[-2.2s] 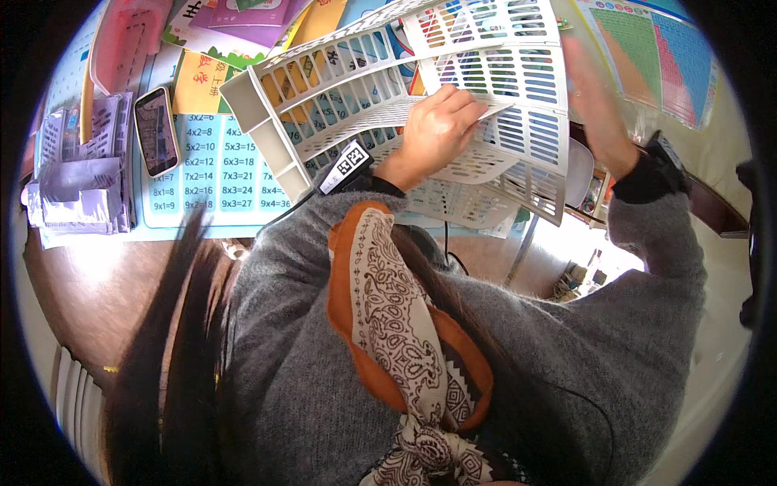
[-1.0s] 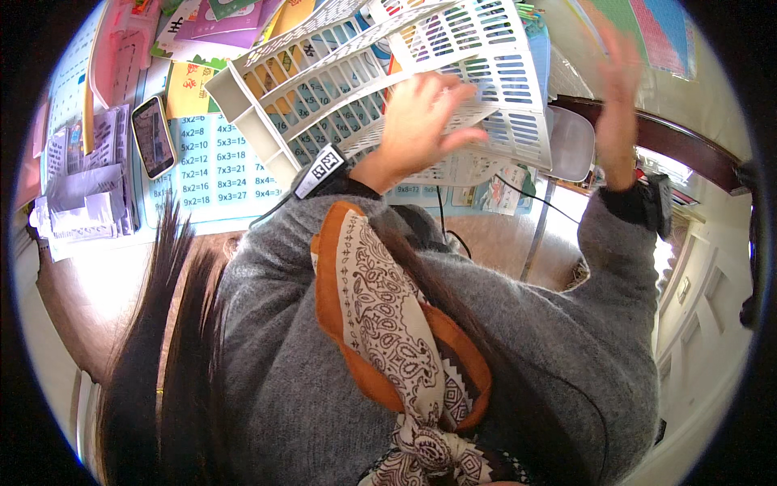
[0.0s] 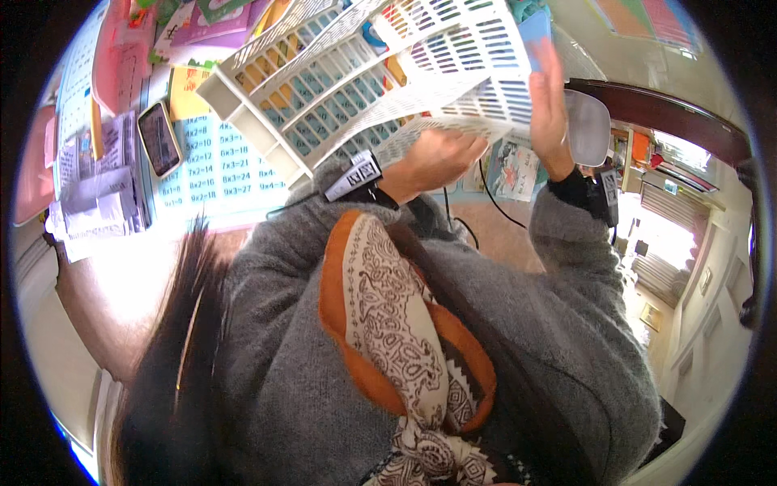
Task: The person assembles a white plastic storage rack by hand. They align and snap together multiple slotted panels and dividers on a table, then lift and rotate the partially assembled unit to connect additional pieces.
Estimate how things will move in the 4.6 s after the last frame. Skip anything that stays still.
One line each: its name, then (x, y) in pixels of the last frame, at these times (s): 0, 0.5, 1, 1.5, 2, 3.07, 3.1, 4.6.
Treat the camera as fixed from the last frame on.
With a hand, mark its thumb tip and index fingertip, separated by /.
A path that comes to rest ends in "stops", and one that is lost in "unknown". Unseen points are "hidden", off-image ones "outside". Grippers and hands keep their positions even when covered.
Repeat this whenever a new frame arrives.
white slotted plastic storage rack: (376, 83) (374, 76) (372, 62) (370, 56) (365, 64) (366, 63) (366, 61) (362, 83)
left hand: (480, 156)/(469, 156) (456, 111)/(439, 101) (425, 56)/(406, 30) (399, 22)/(388, 8) (402, 5)/outside (416, 29)/(424, 12) (414, 25)/(420, 7) (301, 155)/(288, 138)
right hand: (539, 79)/(541, 50) (528, 12)/outside unknown

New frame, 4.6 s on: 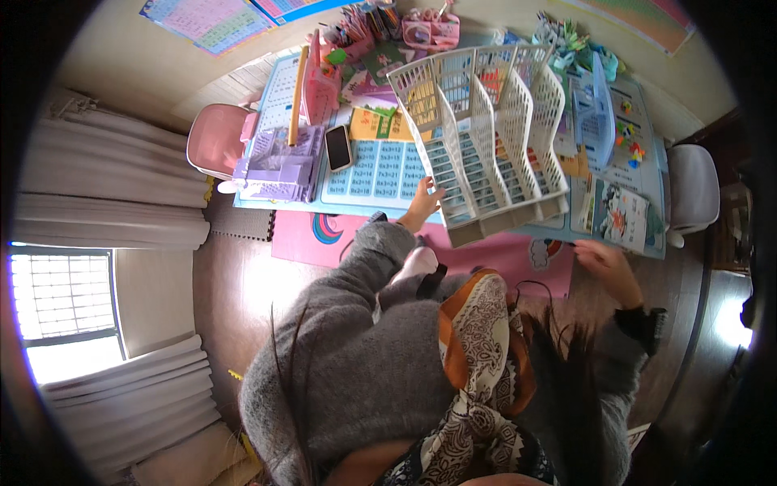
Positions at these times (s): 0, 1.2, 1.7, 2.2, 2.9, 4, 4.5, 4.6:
white slotted plastic storage rack: (483, 140) (472, 143) (466, 139) (465, 139) (471, 138) (477, 131) (454, 149) (455, 147)
left hand: (438, 188)/(431, 178) (432, 66)/(438, 83) (419, 71)/(411, 94) (418, 71)/(404, 94) (425, 64)/(422, 90) (427, 74)/(423, 98) (411, 81)/(410, 108) (407, 81)/(405, 109)
right hand: (580, 253)/(577, 239) (451, 170)/(451, 153) (427, 178)/(431, 156) (425, 176)/(431, 159) (419, 136)/(427, 137) (430, 132)/(436, 118) (394, 169)/(399, 158) (391, 171)/(397, 158)

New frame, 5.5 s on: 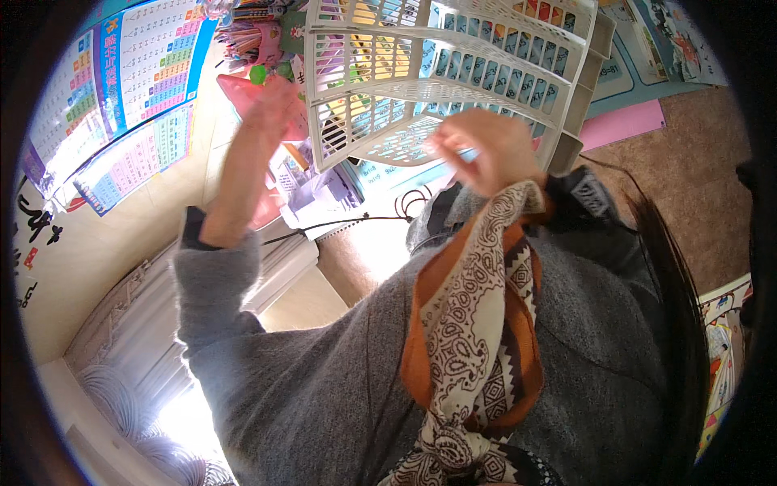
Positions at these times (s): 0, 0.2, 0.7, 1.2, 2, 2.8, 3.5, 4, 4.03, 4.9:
white slotted plastic storage rack: (447, 75) (447, 75) (441, 72) (436, 71) (444, 59) (461, 59) (463, 62) (452, 88) stops
left hand: (259, 99)/(289, 83) (240, 81)/(261, 59) (317, 48)/(338, 57) (283, 51)/(330, 66) (289, 48)/(329, 58) outside/(348, 2) (293, 10)/(346, 19) (318, 35)/(348, 45) (318, 35)/(349, 44) (328, 15)/(356, 24)
right hand: (428, 149)/(443, 145) (474, 112)/(471, 117) (378, 113)/(375, 98) (367, 121)/(366, 111) (370, 127)/(361, 111) (393, 74)/(385, 58) (390, 96)/(383, 84) (479, 103)/(460, 83) (479, 105)/(462, 86) (458, 77)/(446, 84)

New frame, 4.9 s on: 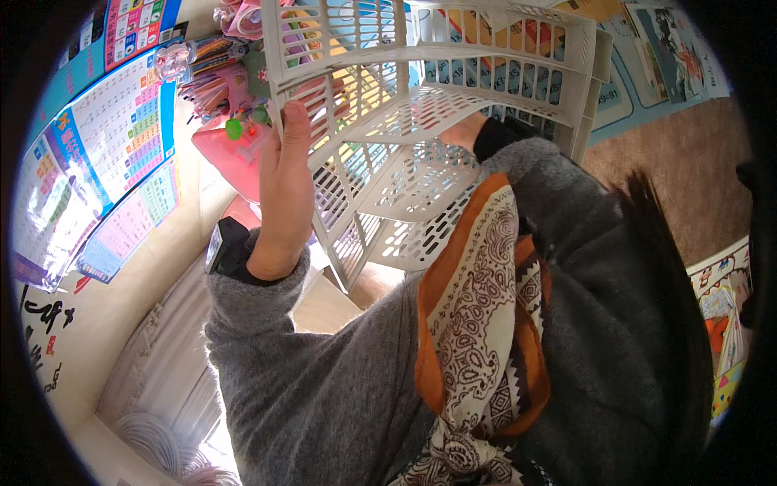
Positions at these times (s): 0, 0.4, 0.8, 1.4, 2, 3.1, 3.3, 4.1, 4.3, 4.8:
white slotted plastic storage rack: (427, 124) (424, 119) (415, 120) (418, 116) (441, 112) (453, 115) (440, 117) (443, 117) (438, 121) (434, 126)
left hand: (289, 102)/(319, 90) (293, 109)/(314, 100) (290, 121)/(298, 114) (302, 74)/(342, 72) (400, 70)/(419, 80) (345, 100)/(368, 100) (341, 99)/(365, 98) (330, 97)/(356, 92) (316, 96)/(345, 88) (272, 77)/(301, 55)
right hand: (429, 94)/(419, 103) (417, 97)/(405, 102) (411, 100)/(397, 103) (451, 128)/(442, 113) (442, 81)/(439, 69) (478, 123)/(455, 96) (467, 99)/(452, 74) (396, 112)/(417, 117) (376, 154)/(393, 136) (375, 117)/(377, 107)

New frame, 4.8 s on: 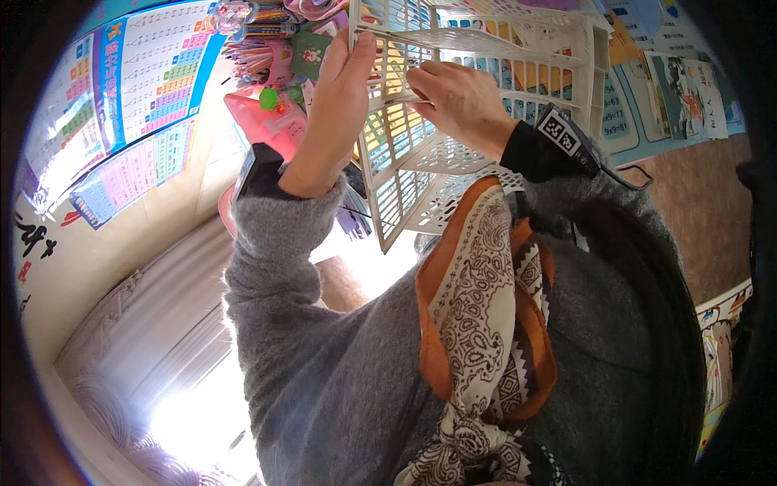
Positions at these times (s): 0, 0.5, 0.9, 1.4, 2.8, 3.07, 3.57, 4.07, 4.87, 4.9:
white slotted plastic storage rack: (471, 112) (470, 109) (466, 111) (462, 103) (454, 110) (454, 108) (454, 110) (453, 110) (440, 106) (441, 104)
left hand: (360, 33)/(378, 30) (351, 22)/(380, 26) (353, 27)/(374, 32) (353, 30)/(369, 36) (347, 66)/(352, 87) (350, 67)/(350, 82) (348, 72)/(349, 86) (329, 61)/(348, 77) (300, 45)/(321, 53) (300, 42)/(324, 49)
right hand: (418, 100)/(423, 91) (418, 105)/(449, 100) (418, 117)/(443, 113) (423, 124)/(448, 121) (420, 124)/(439, 120) (423, 125)/(441, 122) (417, 131)/(434, 126) (402, 123)/(420, 118) (377, 130)/(377, 121) (378, 126)/(377, 115)

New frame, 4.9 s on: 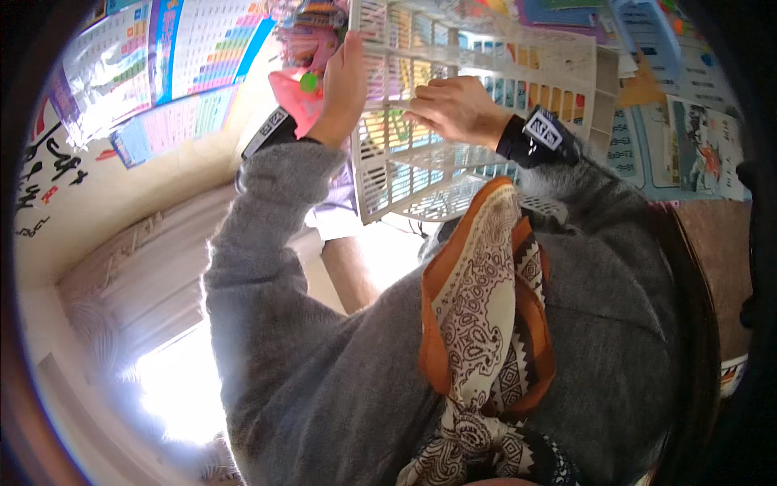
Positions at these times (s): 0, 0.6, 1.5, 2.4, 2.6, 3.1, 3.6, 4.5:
white slotted plastic storage rack: (476, 109) (495, 114) stops
left hand: (354, 32)/(375, 42) outside/(410, 4) outside/(397, 13) (371, 4)/(409, 14) (370, 3)/(411, 14) outside/(393, 4) (360, 81)/(402, 85) (374, 102)/(403, 107)
right hand: (415, 121)/(416, 109) (448, 64)/(450, 59) (427, 43)/(419, 18) (445, 33)/(443, 25) (440, 33)/(439, 26) (424, 22)/(423, 14) (482, 80)/(473, 48) (452, 168)/(452, 160)

